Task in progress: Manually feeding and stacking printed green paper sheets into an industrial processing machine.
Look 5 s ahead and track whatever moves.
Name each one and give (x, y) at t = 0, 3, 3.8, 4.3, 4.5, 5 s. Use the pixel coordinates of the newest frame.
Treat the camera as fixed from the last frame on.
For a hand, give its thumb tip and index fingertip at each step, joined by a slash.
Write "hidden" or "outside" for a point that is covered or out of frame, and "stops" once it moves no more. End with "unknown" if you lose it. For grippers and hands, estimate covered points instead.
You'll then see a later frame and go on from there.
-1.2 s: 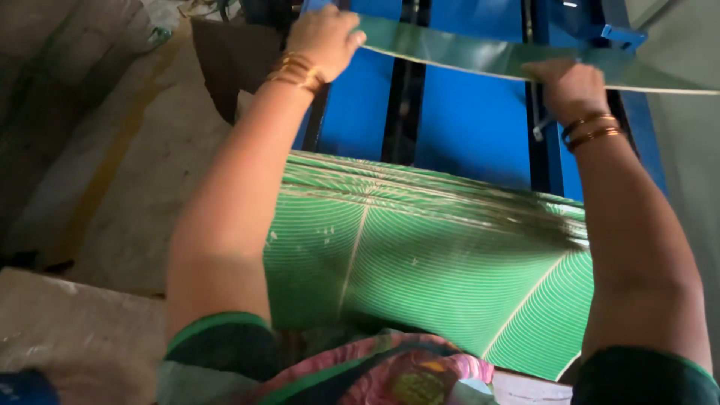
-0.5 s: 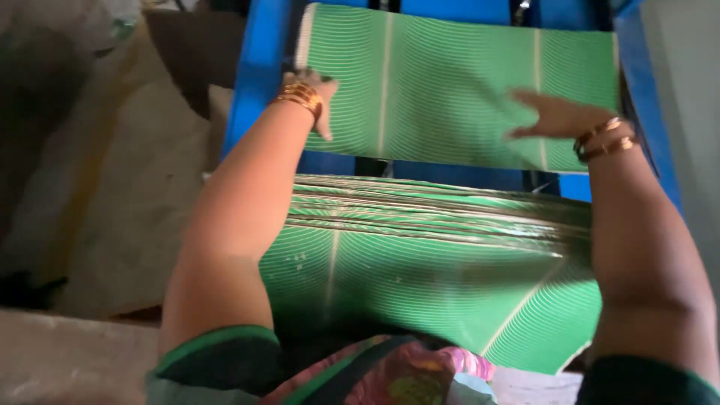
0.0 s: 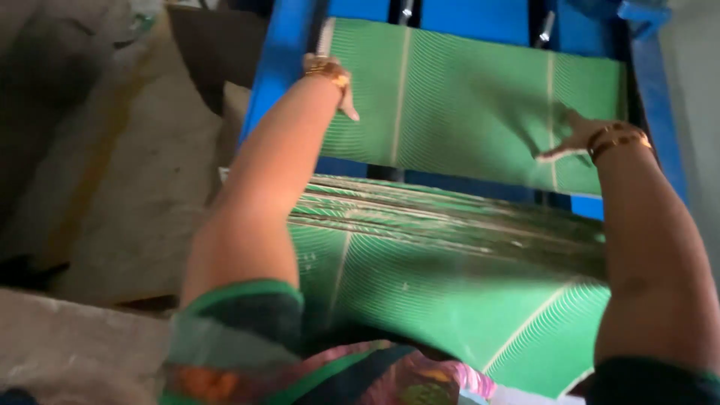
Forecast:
green leaf-print paper sheet: (433, 306) (407, 353) (405, 293) (410, 267) (468, 146) (460, 112)
stack of green printed sheets: (433, 270) (406, 356) (380, 292) (372, 332) stops
left hand: (359, 120)/(346, 70) (166, 246)/(137, 186) (165, 269)/(134, 246) (137, 250)/(133, 230) (120, 29)/(113, 5) (303, 83)/(309, 36)
right hand: (540, 161)/(565, 114) (706, 382)/(688, 315) (627, 329)/(622, 328) (615, 382)/(630, 390) unknown

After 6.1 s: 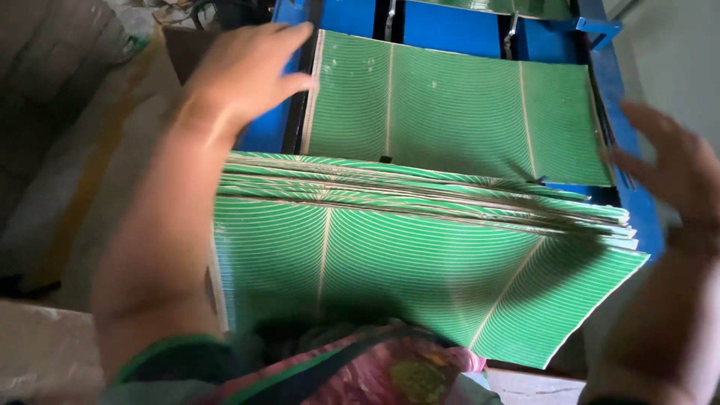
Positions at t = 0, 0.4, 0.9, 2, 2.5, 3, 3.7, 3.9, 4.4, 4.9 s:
green leaf-print paper sheet: (416, 276) (416, 276) (415, 290) (420, 246) (445, 106) (469, 2) (442, 80) (440, 89) (438, 97) (383, 86)
left hand: (311, 82)/(304, 30) (234, 224)/(198, 176) (188, 260)/(187, 243) (223, 305)/(238, 297) (212, 89)/(202, 68) unknown
right hand: (608, 152)/(628, 111) (595, 267)/(634, 246) (609, 318)/(622, 303) (570, 329)/(579, 317) (606, 217)/(643, 194) (637, 42)/(683, 3) (552, 139)/(563, 112) (541, 147)/(565, 128) (542, 144)/(542, 111) unknown

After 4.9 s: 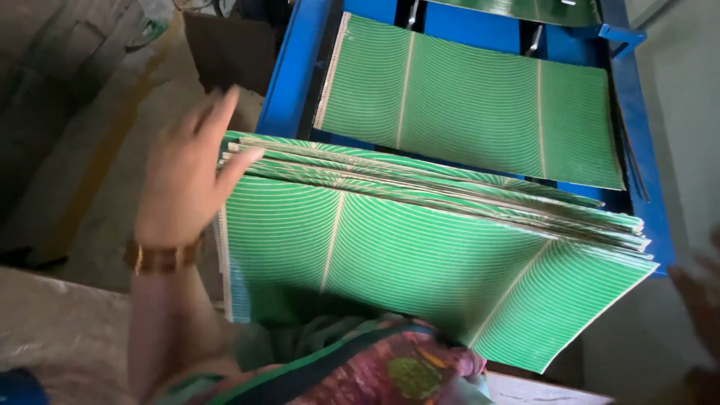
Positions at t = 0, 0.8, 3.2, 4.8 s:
green leaf-print paper sheet: (428, 270) (425, 282) outside (444, 90)
left hand: (267, 148)/(241, 87) (208, 273)/(220, 257) outside (311, 65)/(307, 16)

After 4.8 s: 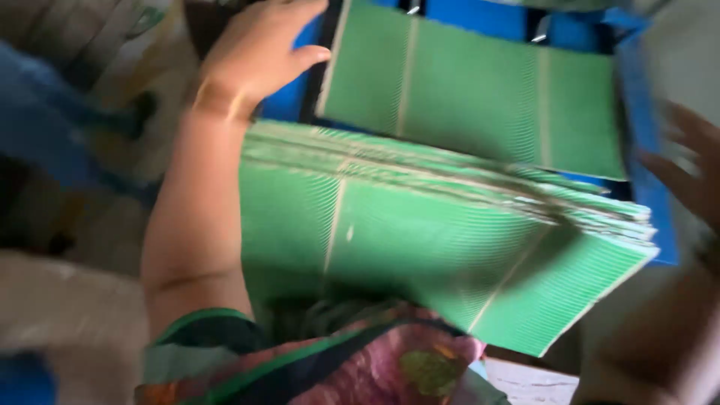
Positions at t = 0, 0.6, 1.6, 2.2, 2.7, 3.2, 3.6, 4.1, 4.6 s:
green leaf-print paper sheet: (422, 259) (413, 281) (428, 270) (437, 250) (503, 97) (529, 2) (526, 18) (504, 51) (477, 102)
left hand: (330, 71)/(327, 22) (220, 210)/(185, 171) (225, 279)/(235, 260) (223, 272)/(218, 251) (270, 42)/(254, 11) outside (336, 1)/outside (341, 58)/(346, 2) (347, 114)/(341, 91)
right hand: (639, 166)/(654, 123) (587, 286)/(582, 265) (565, 358)/(627, 322) (558, 359)/(578, 316) unknown

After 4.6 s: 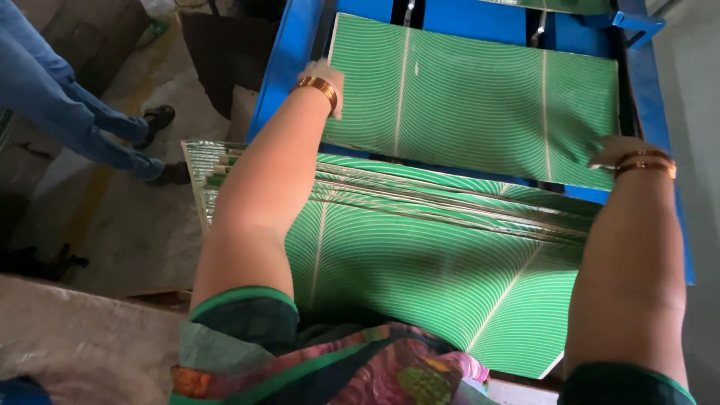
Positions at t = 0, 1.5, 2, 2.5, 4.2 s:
green leaf-print paper sheet: (472, 104) (462, 148) (462, 148) (462, 148) hidden
green leaf-print paper sheet: (416, 283) (415, 322) (426, 278) (415, 284) outside
left hand: (337, 122)/(329, 97) (206, 299)/(213, 288) (203, 287)/(204, 255) (211, 316)/(218, 297) outside
right hand: (593, 167)/(602, 155) (616, 378)/(620, 370) (598, 361)/(609, 361) (572, 367)/(603, 335) outside

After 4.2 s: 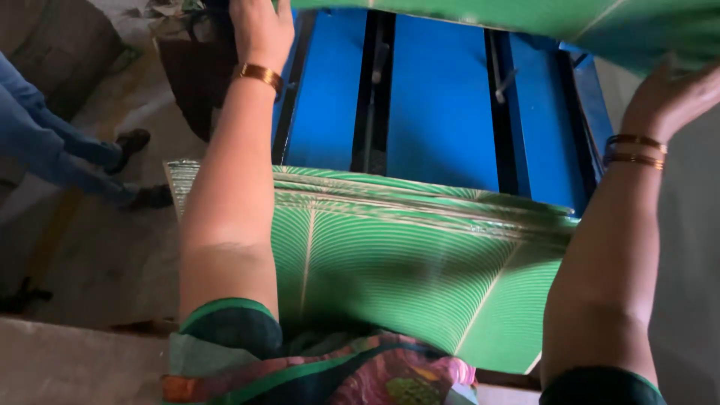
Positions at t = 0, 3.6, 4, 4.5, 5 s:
green leaf-print paper sheet: (495, 17) (463, 65) stops
green leaf-print paper sheet: (399, 287) (349, 369) (384, 307) (410, 210) (499, 39)
left hand: outside (160, 316)/(163, 294) (202, 352)/(205, 351) (171, 223)/(170, 193) unknown
right hand: (668, 66)/(707, 53) (599, 401)/(577, 346) (537, 370)/(537, 359) (594, 313)/(655, 284) (689, 106)/(699, 106)

